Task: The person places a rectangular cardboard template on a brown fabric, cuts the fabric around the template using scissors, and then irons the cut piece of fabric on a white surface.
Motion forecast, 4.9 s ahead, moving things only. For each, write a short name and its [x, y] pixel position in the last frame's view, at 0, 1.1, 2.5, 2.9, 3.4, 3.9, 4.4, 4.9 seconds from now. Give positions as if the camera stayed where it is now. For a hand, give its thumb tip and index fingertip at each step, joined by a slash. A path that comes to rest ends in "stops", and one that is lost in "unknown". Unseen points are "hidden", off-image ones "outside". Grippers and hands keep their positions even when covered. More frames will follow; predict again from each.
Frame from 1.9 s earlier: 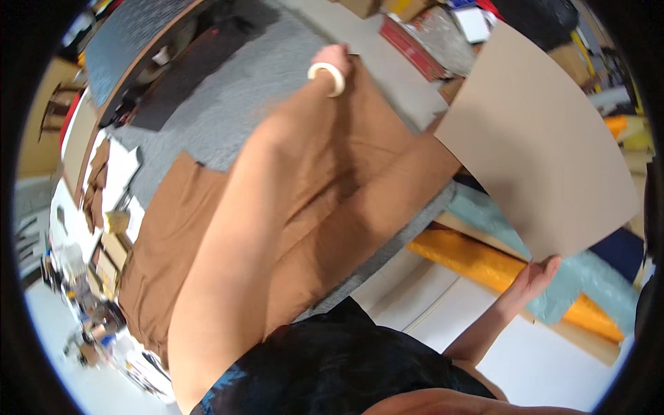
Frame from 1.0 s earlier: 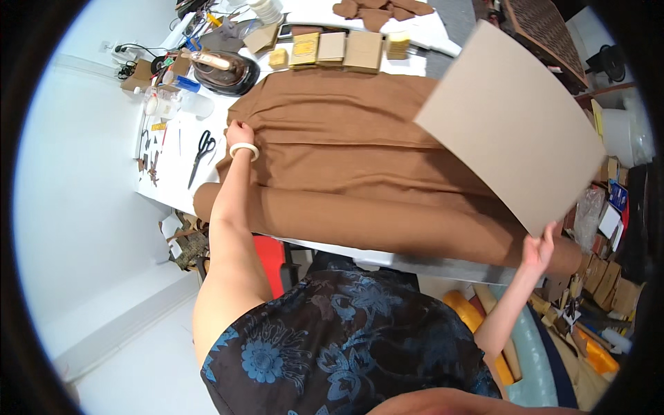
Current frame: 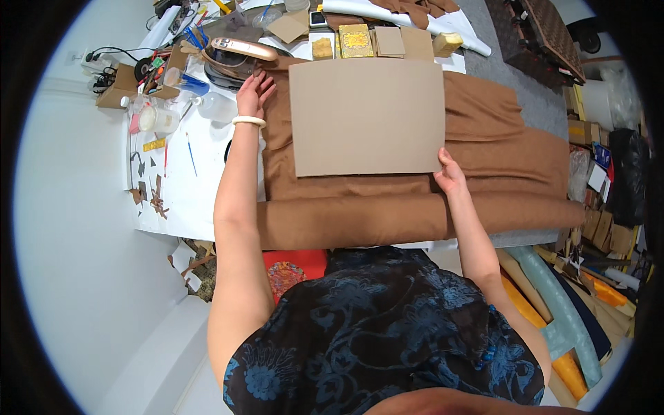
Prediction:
large cardboard template: [368, 116] [349, 129] stops
copper and black iron: [242, 60] [240, 60] [227, 50] stops
left hand: [256, 78]/[257, 73] [282, 68]/[235, 87] [240, 28]/[215, 36] [257, 18]/[235, 22] [306, 29]/[277, 3] [299, 27]/[263, 15] [304, 40]/[267, 25] [329, 58]/[317, 30]
right hand: [441, 147]/[436, 144] [426, 158]/[427, 154] [429, 128]/[434, 122] [432, 130]/[437, 124] [429, 126]/[434, 120] [429, 124]/[434, 118] stops

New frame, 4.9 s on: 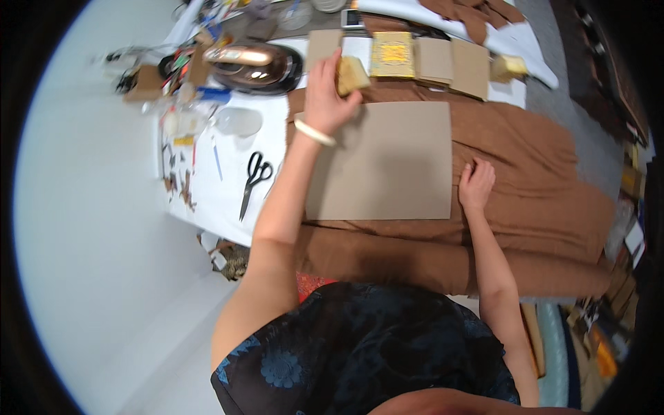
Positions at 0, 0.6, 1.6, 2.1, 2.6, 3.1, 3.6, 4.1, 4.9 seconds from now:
large cardboard template: [384, 161] [384, 161] [374, 150] [381, 163] stops
roll of brown fabric: [456, 207] [456, 207] [456, 207] [463, 228] [470, 216] [465, 221] [464, 206] [454, 198] [466, 207]
small yellow block: [353, 75] [174, 167] stops
left hand: [354, 89]/[340, 54] [180, 172]/[177, 171] [302, 161]/[295, 151] [370, 283]/[397, 245] [378, 263]/[401, 213] [372, 280]/[390, 238] [350, 163]/[345, 152] [314, 141]/[294, 131] [327, 90]/[322, 73]
right hand: [468, 164]/[475, 158] [470, 158]/[477, 152] [477, 171]/[480, 166] [490, 286]/[514, 249] [503, 274]/[506, 223] [494, 296]/[496, 252] [562, 148]/[562, 148] [573, 125]/[575, 127] [496, 104]/[500, 90]

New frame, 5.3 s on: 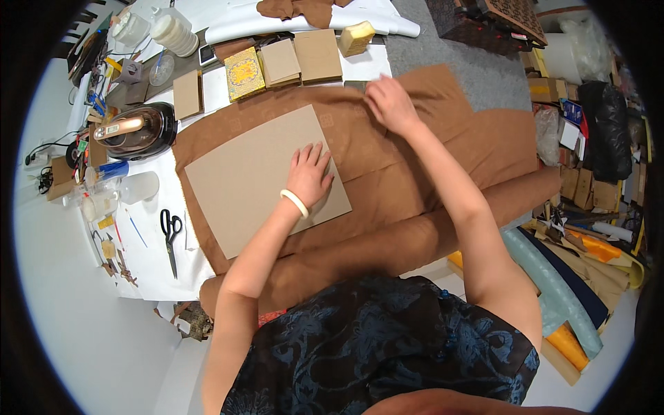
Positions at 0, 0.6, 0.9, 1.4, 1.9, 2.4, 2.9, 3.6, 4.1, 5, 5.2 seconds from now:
roll of brown fabric: [373, 192] [373, 192] [373, 192] [373, 192] [373, 192] [372, 193] [367, 192] [368, 190] [356, 200] stops
stack of yellow fabric pieces: [356, 38] [356, 38] [356, 38] [370, 32] [367, 44] stops
flat dark brown stack: [356, 86] [383, 56] [364, 65] stops
left hand: [328, 174]/[327, 153] [332, 176]/[329, 153] [333, 177]/[330, 153] [331, 177]/[327, 153] [332, 177]/[329, 153] [202, 173]/[191, 167] [200, 172]/[185, 163] [210, 189]/[193, 181] [215, 207]/[203, 205] [207, 187]/[201, 177] [205, 188]/[199, 177]
right hand: [367, 97]/[372, 95] [375, 62]/[403, 44] [373, 75]/[367, 52] [375, 31]/[388, 25] [365, 48]/[391, 47] [439, 101]/[437, 93] [455, 70]/[460, 67] [458, 70]/[463, 67] [362, 151]/[365, 147] [341, 169]/[347, 159] [338, 168]/[343, 160]

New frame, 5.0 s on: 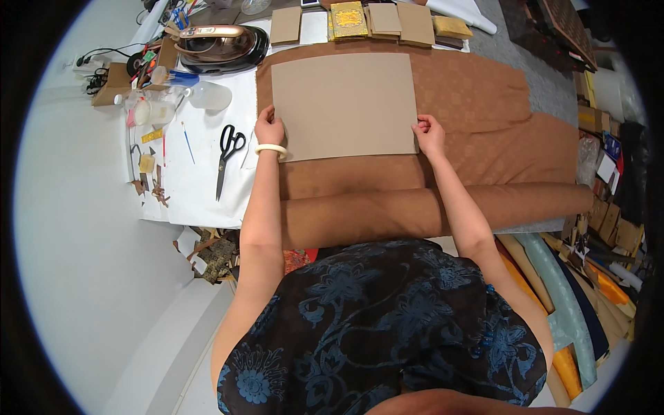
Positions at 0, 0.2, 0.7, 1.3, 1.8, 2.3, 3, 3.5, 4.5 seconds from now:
left hand: [278, 116]/[273, 106] [275, 116]/[271, 106] [274, 117]/[267, 105] [281, 120]/[272, 107] [286, 126]/[274, 111] [276, 142]/[271, 139] [259, 148]/[260, 142] [279, 149]/[272, 144] [277, 145]/[271, 142]

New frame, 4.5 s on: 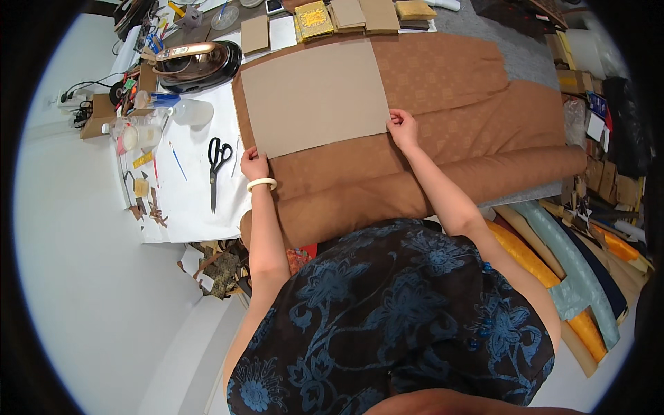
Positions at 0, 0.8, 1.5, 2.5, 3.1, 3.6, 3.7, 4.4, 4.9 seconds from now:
roll of brown fabric: [399, 145] [399, 145] [399, 145] [386, 151] [380, 159] [377, 166] [367, 165] [338, 175] [340, 175]
black scissors: [216, 169] [209, 172] [304, 193] [338, 166] [337, 174] [337, 179] [321, 188] [210, 215] [212, 199]
left hand: [264, 152]/[258, 149] [209, 180]/[202, 177] [299, 195]/[298, 180] [315, 230]/[314, 205] [261, 189]/[263, 182] [251, 160]/[248, 157] [258, 155]/[254, 154] [268, 153]/[262, 155] [272, 151]/[266, 156]
right hand: [387, 120]/[389, 112] [387, 137]/[388, 128] [344, 200]/[334, 185] [345, 196]/[346, 192] [340, 202]/[341, 195] [332, 202]/[331, 200] [319, 201]/[315, 205] [214, 203]/[207, 217] [218, 190]/[208, 200]

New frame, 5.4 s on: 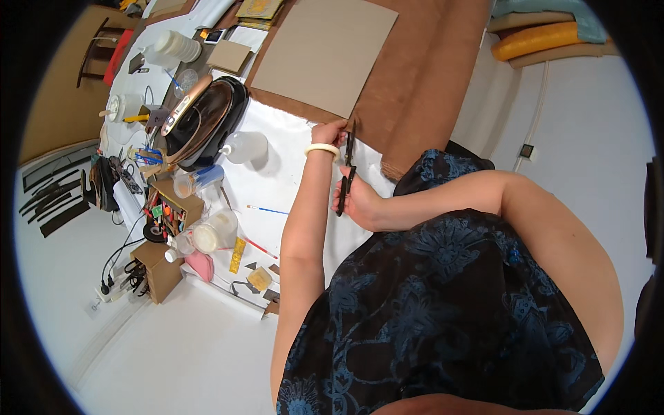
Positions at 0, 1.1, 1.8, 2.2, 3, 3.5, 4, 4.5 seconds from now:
roll of brown fabric: [405, 75] [388, 91] stops
black scissors: [348, 166] [342, 163] [341, 162] [338, 164] [341, 154] [340, 155] [344, 154] [343, 150]
left hand: [344, 121]/[338, 125] [344, 124]/[343, 128] [343, 125]/[343, 128] [343, 125]/[342, 128] [344, 126]/[341, 129] [341, 126]/[340, 131] [341, 131]/[339, 135] [340, 133]/[331, 137]
right hand: [341, 165]/[338, 185] [330, 169]/[326, 185] [329, 167]/[324, 185] [327, 168]/[321, 187] [331, 156]/[324, 174] [321, 165]/[323, 174] [331, 161]/[331, 178] [329, 158]/[326, 173]

